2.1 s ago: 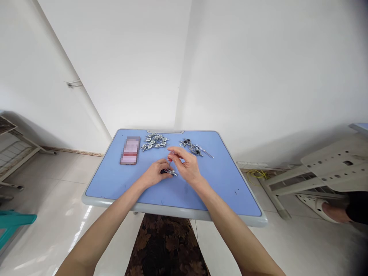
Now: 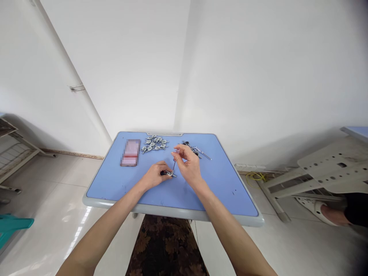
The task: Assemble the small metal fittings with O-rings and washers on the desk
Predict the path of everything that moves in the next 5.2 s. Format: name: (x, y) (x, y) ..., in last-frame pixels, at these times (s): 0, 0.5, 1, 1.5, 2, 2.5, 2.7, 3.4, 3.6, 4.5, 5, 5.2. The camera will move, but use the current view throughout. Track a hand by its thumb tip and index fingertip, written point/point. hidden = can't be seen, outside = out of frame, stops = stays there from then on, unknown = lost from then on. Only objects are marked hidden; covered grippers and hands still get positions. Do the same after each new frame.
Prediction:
small red-handled screwdriver: (174, 161) (176, 161) (176, 161) (175, 161) (175, 160) (180, 156) (181, 157) (182, 157) (180, 157) (176, 160) stops
right hand: (174, 152)/(172, 150) (177, 152)/(175, 153) (179, 151)/(174, 148) (179, 151)/(172, 146) (175, 152)/(171, 149) (187, 145)/(184, 143) (187, 145)/(184, 144) (186, 147)/(184, 144) (185, 147)/(184, 144) (179, 151)/(176, 149) stops

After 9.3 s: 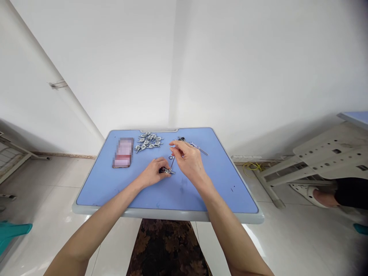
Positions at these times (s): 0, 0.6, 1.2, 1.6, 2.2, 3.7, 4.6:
metal fitting with black end: (167, 171) (167, 170) (167, 171) (168, 170) (166, 169) (161, 161) (163, 165)
left hand: (171, 174)/(170, 172) (171, 174)/(170, 171) (171, 174)/(169, 172) (171, 174)/(169, 171) (171, 173)/(171, 171) (167, 164)/(164, 162) (165, 169)/(168, 166)
right hand: (174, 148)/(169, 145) (173, 150)/(170, 146) (170, 150)/(169, 152) (175, 149)/(167, 145) (172, 148)/(171, 147) (167, 161)/(172, 167) (177, 146)/(173, 145)

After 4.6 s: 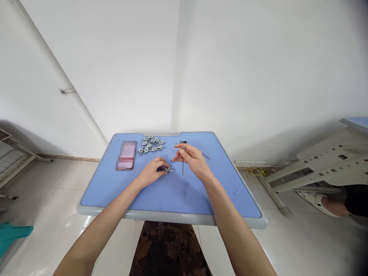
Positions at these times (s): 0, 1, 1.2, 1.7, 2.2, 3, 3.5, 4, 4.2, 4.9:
small red-handled screwdriver: (183, 163) (172, 161) stops
right hand: (180, 150)/(176, 148) (172, 154)/(168, 148) (170, 152)/(166, 147) (170, 149)/(166, 150) (172, 150)/(166, 147) (171, 151)/(171, 150) (174, 153)/(166, 149) (172, 151)/(169, 150) (173, 150)/(172, 149) (173, 152)/(171, 152)

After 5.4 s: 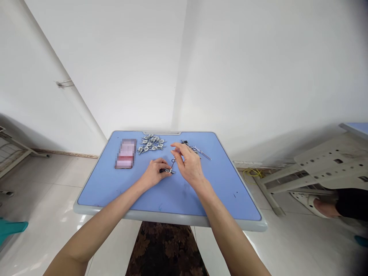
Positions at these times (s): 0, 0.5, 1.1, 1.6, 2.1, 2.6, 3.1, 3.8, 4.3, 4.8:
small red-handled screwdriver: (174, 159) (173, 160) (173, 160) (174, 160) (175, 155) (178, 153) (181, 154) (182, 157) (156, 156) (164, 156)
left hand: (172, 174)/(173, 171) (172, 173)/(173, 170) (172, 173)/(173, 170) (171, 173)/(171, 170) (168, 170)/(168, 169) (168, 171)/(169, 168) (169, 176)/(169, 171) (167, 172)/(173, 165) (154, 160)/(161, 158) (171, 175)/(173, 163)
right hand: (174, 151)/(170, 146) (172, 151)/(169, 152) (174, 151)/(171, 146) (173, 149)/(170, 144) (178, 149)/(174, 139) (182, 145)/(181, 137) (187, 144)/(186, 136) (184, 146)/(183, 140) unknown

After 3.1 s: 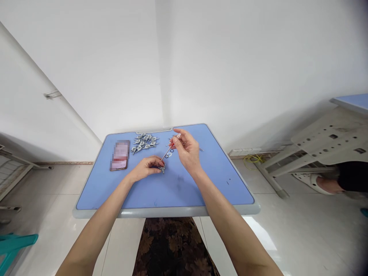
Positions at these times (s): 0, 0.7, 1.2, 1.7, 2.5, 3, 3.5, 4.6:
small red-handled screwdriver: (170, 148) (172, 151) (149, 154) (156, 153) (169, 151) (168, 153) stops
left hand: (163, 172)/(163, 167) (161, 168)/(166, 161) (148, 158)/(154, 156) (165, 170)/(166, 159) (164, 170)/(166, 166) (164, 170)/(166, 166) (164, 169)/(166, 166) (167, 169)/(166, 166)

